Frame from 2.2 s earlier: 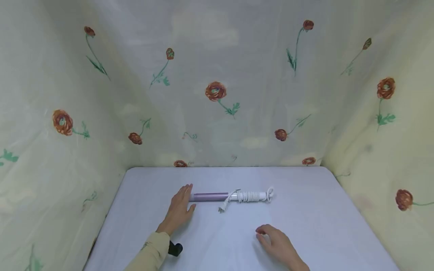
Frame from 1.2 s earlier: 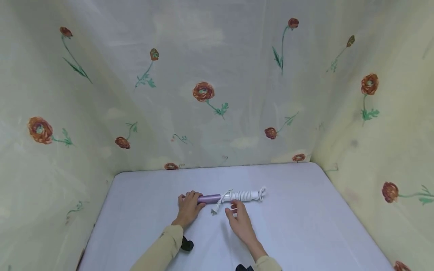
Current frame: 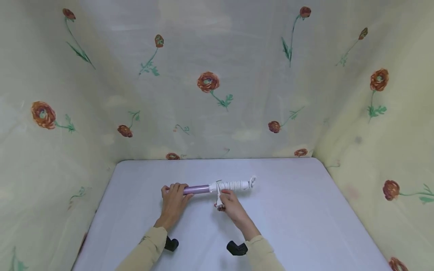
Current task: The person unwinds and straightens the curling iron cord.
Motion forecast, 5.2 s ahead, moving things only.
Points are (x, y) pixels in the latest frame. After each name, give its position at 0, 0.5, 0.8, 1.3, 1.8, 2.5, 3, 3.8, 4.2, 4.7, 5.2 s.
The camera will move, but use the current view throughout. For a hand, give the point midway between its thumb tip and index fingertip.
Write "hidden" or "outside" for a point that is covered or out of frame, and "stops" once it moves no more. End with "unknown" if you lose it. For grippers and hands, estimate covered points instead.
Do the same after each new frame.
purple and white curling iron with cord: (210, 188) (208, 189) (207, 190) (209, 193) (209, 190) (205, 181) (204, 182) (207, 185) (207, 186) stops
left hand: (201, 186) (197, 186) (196, 187) (196, 187) (196, 187) (194, 182) (193, 181) (196, 182) stops
right hand: (229, 188) (234, 181) (238, 176) (240, 179) (243, 182) (225, 205) (226, 210) (231, 204) (237, 190) (240, 178) (247, 168)

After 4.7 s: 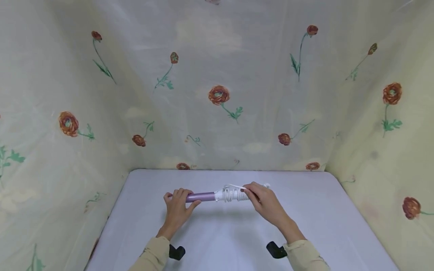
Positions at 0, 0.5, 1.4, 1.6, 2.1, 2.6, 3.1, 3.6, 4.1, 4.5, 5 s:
right hand: (249, 188) (256, 178) (267, 180) (263, 185) (245, 193) (251, 191) (242, 199) (228, 201) (234, 200) (242, 199) (252, 192)

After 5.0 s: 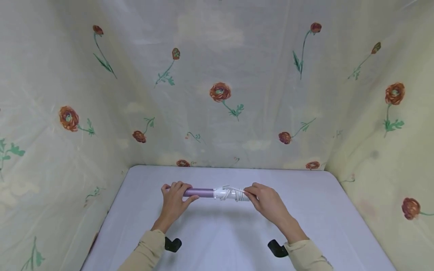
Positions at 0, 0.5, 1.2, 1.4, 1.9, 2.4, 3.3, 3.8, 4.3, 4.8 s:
right hand: (251, 190) (260, 182) (259, 187) (256, 196) (237, 212) (239, 221) (266, 190) (276, 175) (275, 180) (256, 196)

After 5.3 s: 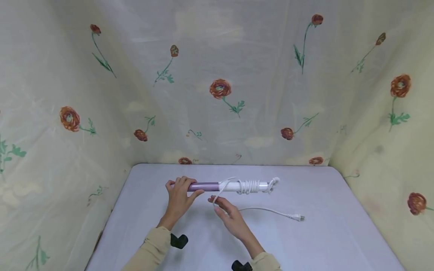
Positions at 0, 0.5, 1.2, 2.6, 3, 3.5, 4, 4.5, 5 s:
purple and white curling iron with cord: (222, 187) (221, 185) (218, 188) (219, 195) (220, 199) (219, 197) stops
right hand: (223, 197) (232, 201) (234, 197) (255, 178) (259, 179) (259, 183) (260, 197) (244, 207) (232, 202)

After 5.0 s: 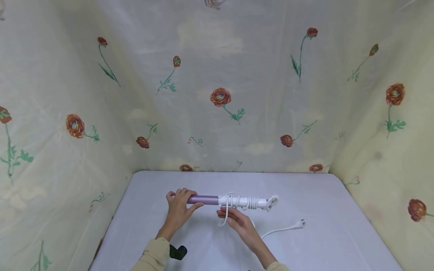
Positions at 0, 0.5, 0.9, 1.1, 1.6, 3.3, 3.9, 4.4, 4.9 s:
purple and white curling iron with cord: (221, 200) (219, 198) (218, 196) (217, 196) (216, 200) (217, 202) (213, 193) stops
left hand: (210, 195) (209, 194) (207, 193) (206, 193) (205, 194) (205, 196) (202, 189) stops
right hand: (232, 207) (236, 208) (243, 210) (245, 207) (251, 202) unknown

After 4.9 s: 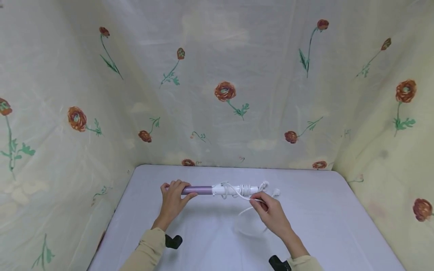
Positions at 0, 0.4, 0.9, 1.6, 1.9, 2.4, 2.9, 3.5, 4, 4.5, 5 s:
right hand: (256, 196) (266, 183) (273, 176) (250, 199) (237, 193) (240, 199) (251, 210) (269, 192) (275, 175) (252, 210) (238, 215)

